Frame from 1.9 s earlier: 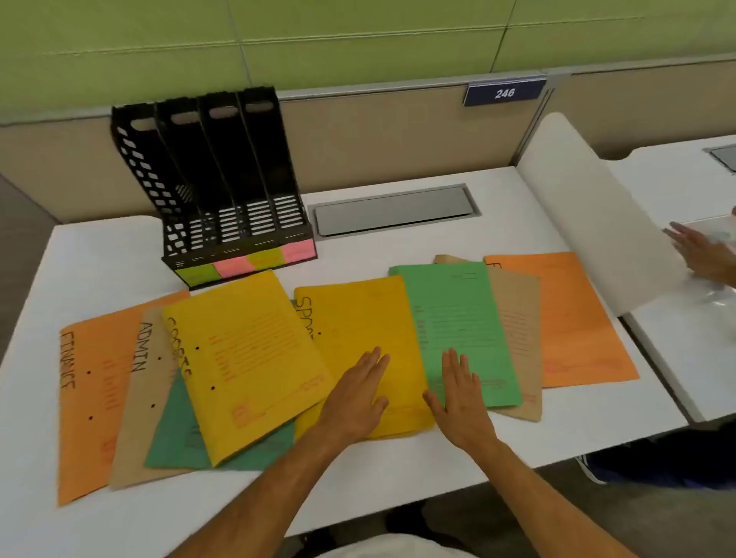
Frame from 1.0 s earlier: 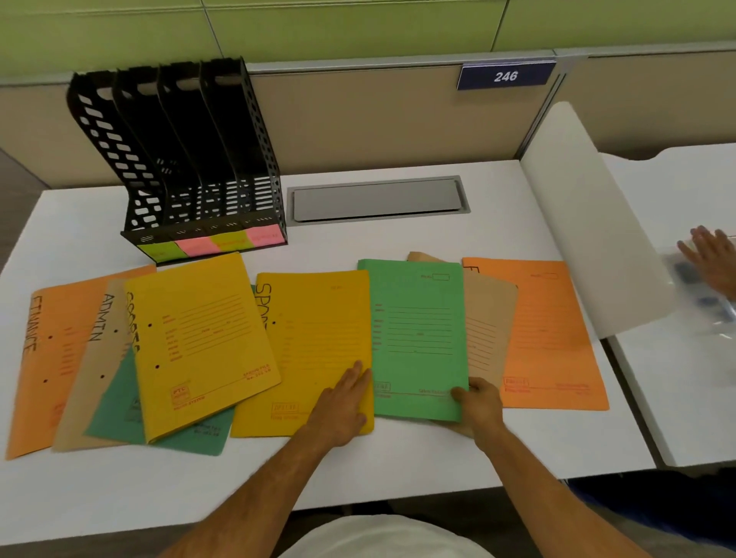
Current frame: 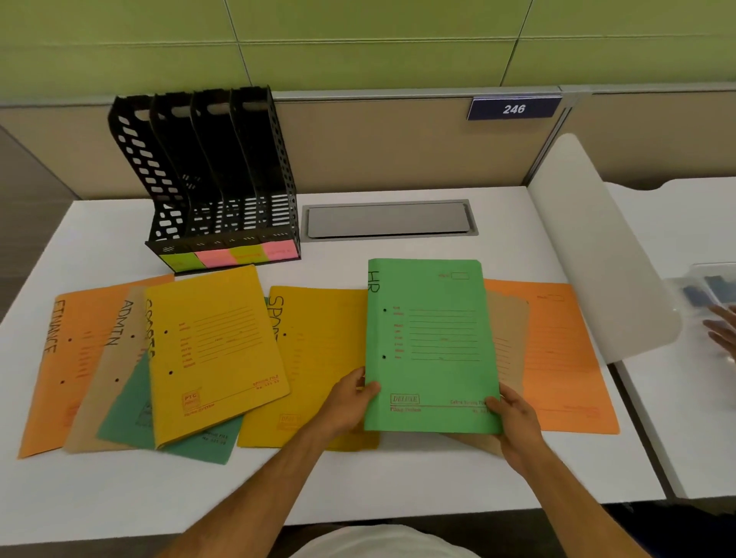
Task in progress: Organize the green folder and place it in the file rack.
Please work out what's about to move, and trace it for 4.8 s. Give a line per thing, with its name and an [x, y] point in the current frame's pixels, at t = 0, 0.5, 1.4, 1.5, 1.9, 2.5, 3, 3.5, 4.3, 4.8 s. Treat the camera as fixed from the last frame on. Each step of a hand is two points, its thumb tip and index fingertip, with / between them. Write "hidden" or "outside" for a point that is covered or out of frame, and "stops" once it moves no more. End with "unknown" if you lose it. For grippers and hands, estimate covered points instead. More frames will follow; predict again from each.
light green HR folder: [430, 343] [366, 339] [335, 379] [329, 382] [335, 377] [391, 361] [361, 365] [243, 354] [243, 355] [243, 340]
dark green HR folder: [140, 414] [140, 414] [140, 414] [140, 414] [140, 414] [140, 414] [140, 414] [184, 365] [187, 365] [148, 343]
yellow SPORTS folder: [214, 350] [214, 350] [214, 350] [214, 351] [209, 352] [265, 358] [272, 367] [319, 365] stops
left hand: [374, 385]/[380, 372] [305, 387]/[312, 368] [177, 406]/[142, 386] [169, 410]/[142, 389] [185, 406]/[151, 391] [216, 406]/[213, 379] [239, 402]/[239, 381] [148, 393]/[135, 370] [128, 374]/[131, 367] [55, 371]/[58, 357]
right hand: [485, 406]/[482, 384] [420, 401]/[412, 382] [357, 450]/[361, 420] [353, 451]/[356, 422] [358, 444]/[365, 414] [410, 430]/[422, 398] [383, 431]/[392, 401] [269, 409]/[278, 381] [266, 406]/[277, 379] [267, 398]/[277, 369]

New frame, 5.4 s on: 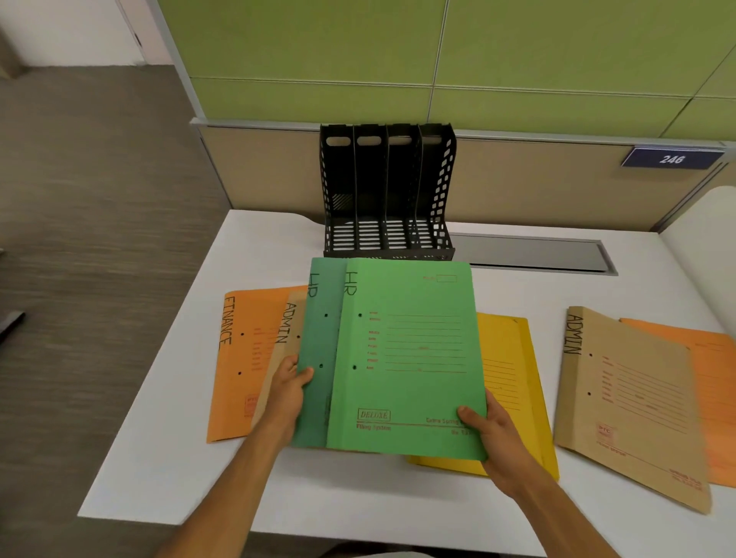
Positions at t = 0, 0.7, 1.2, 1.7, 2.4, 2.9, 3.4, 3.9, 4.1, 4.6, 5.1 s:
light green HR folder: [407, 353] [399, 365] [393, 377] [400, 387] [407, 389] [417, 384] [426, 394] [364, 372] [325, 363] [271, 374] [256, 375]
dark green HR folder: [322, 351] [329, 371] [311, 374] [315, 364] [322, 362] [333, 354] [338, 362] [274, 350] [237, 344] [191, 365] [177, 366]
brown ADMIN folder: [284, 345] [284, 345] [284, 345] [284, 345] [298, 361] [321, 353] [352, 326] [389, 376] stops
orange FINANCE folder: [246, 361] [246, 361] [246, 361] [241, 360] [253, 364] [290, 365] [326, 348] [326, 357] [326, 361] [326, 369] [326, 369]
left hand: [310, 371]/[313, 358] [339, 397]/[334, 388] [313, 406]/[313, 396] [247, 379]/[224, 360] [236, 391]/[237, 371] [292, 395]/[293, 378] [330, 391]/[332, 386] [267, 366]/[285, 375] [240, 383]/[244, 370] [198, 399]/[194, 386] [187, 405]/[183, 391]
right hand: [457, 413]/[459, 385] [464, 431]/[462, 396] [442, 423]/[438, 394] [421, 435]/[423, 408] [424, 434]/[430, 407] [432, 434]/[441, 408] [445, 447]/[452, 418] [379, 415]/[386, 387] [339, 402]/[340, 378] [288, 405]/[299, 378] [277, 415]/[277, 382]

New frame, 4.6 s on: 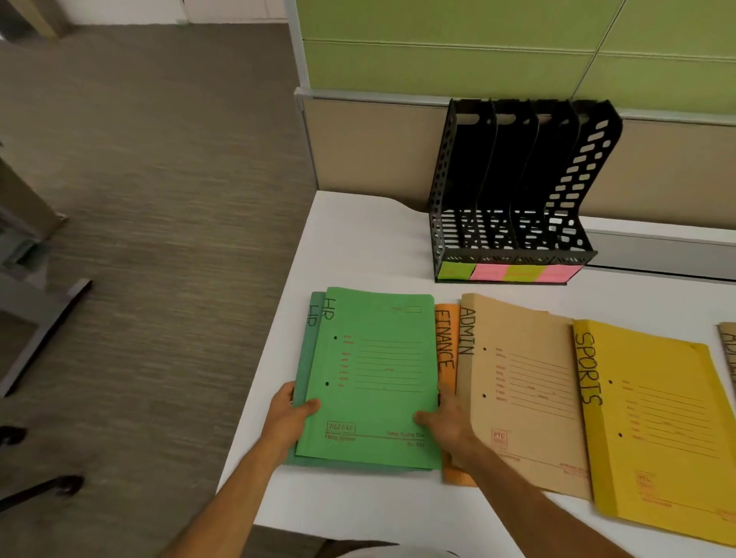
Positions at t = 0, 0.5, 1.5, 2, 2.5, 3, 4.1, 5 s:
light green HR folder: [373, 374] [357, 374] [335, 365] stops
dark green HR folder: [307, 366] [292, 365] [286, 361] stops
brown ADMIN folder: [730, 351] [730, 351] [730, 351] [730, 351] [730, 351] [730, 351] outside [724, 414]
left hand: [319, 404]/[311, 388] [305, 408]/[299, 392] [535, 458]/[519, 410] [643, 495]/[624, 445] [682, 478]/[670, 432] outside outside outside/[732, 446]
right hand: [417, 419]/[423, 388] [408, 430]/[403, 393] [621, 496]/[624, 453] [733, 537]/outside outside outside outside outside

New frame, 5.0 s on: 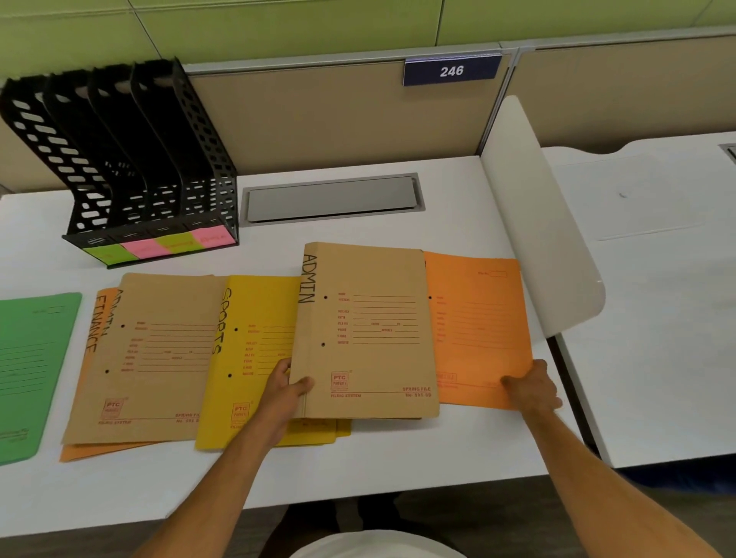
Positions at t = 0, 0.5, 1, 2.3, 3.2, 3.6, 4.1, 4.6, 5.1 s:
brown ADMIN folder: [149, 358] [149, 358] [149, 358] [149, 358] [149, 358] [149, 358] [149, 358] [152, 359] [75, 311]
brown ADMIN folder: [366, 330] [349, 323] [348, 303] [457, 303] [471, 333] [481, 330] stops
orange FINANCE folder: [476, 330] [464, 316] [370, 406] [345, 345] stops
left hand: [312, 380]/[304, 362] [293, 381]/[286, 362] [291, 372]/[281, 350] [381, 370]/[372, 347] [320, 401]/[320, 369] [251, 400]/[252, 369] [108, 404]/[99, 380] [95, 396]/[83, 382] [9, 351]/outside
right hand: [512, 383]/[530, 372] [517, 369]/[516, 348] [424, 369]/[414, 357] [481, 373]/[490, 347] [504, 401]/[516, 410] [398, 390]/[402, 385] [234, 427]/[246, 382] [233, 436]/[243, 386] [239, 421]/[249, 390]

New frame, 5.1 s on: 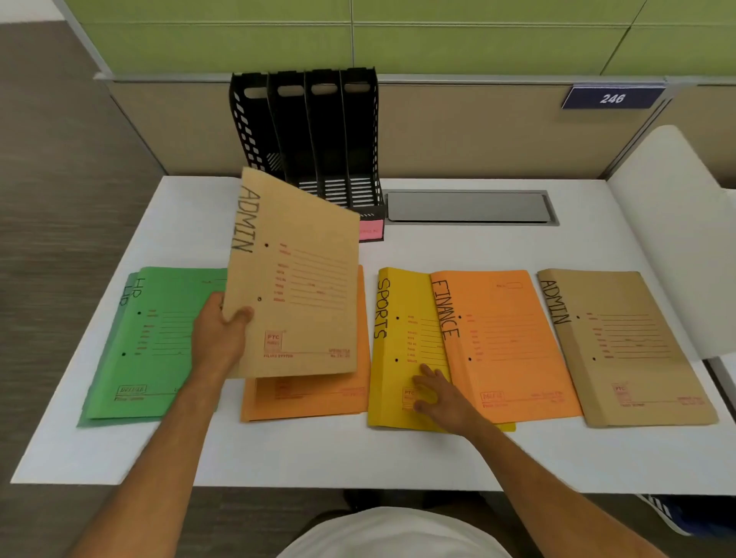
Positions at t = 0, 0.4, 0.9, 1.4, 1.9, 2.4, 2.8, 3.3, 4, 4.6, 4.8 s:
yellow SPORTS folder: [409, 347] [409, 347] [409, 347] [409, 347] [409, 347] [409, 347] [409, 347] [415, 351] [418, 350] [426, 353] [429, 347]
brown ADMIN folder: [297, 280] [417, 281] [561, 297] [646, 313] [663, 345] [656, 346] [681, 343] [648, 342] stops
left hand: [249, 307]/[242, 299] [358, 315]/[353, 302] [500, 332]/[494, 321] [516, 374]/[497, 349] [492, 395]/[476, 366] [490, 392]/[475, 365] [473, 401]/[458, 372] [398, 391]/[388, 368] [385, 398]/[384, 374] [403, 387]/[377, 365] [400, 378]/[395, 364]
right hand: [415, 403]/[415, 376] [475, 366]/[461, 351] [578, 375]/[564, 357] [655, 385]/[650, 367] [683, 408]/[681, 392] [670, 412]/[667, 413] [631, 407]/[621, 408] [523, 396]/[519, 393] [461, 403]/[482, 365] [469, 385]/[486, 369] [468, 386]/[488, 368]

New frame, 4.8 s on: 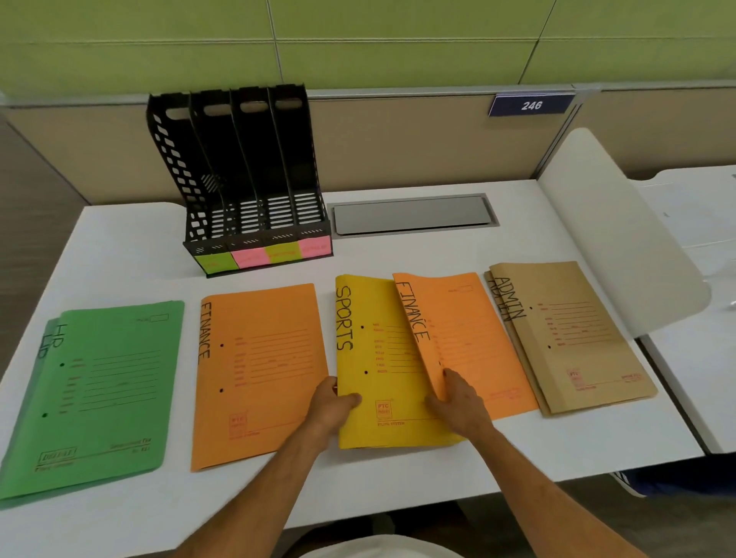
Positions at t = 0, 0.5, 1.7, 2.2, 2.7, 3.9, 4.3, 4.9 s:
yellow SPORTS folder: [386, 360] [310, 372] [417, 348] [415, 355] [436, 351] [443, 346] stops
orange FINANCE folder: [465, 345] [464, 345] [537, 260] [525, 259] [521, 249] [318, 305] [291, 330] [282, 356]
left hand: [360, 397]/[353, 383] [256, 412]/[253, 390] [360, 379]/[360, 360] [367, 385]/[364, 368] [401, 397]/[393, 369] [300, 345]/[303, 320] [223, 354]/[227, 332] [219, 427]/[222, 392]
right hand: [427, 395]/[446, 374] [427, 397]/[443, 379] [569, 329]/[570, 306] [559, 331]/[559, 312] [557, 326]/[552, 303] [348, 370]/[362, 331] [359, 373]/[355, 355] [345, 388]/[340, 365]

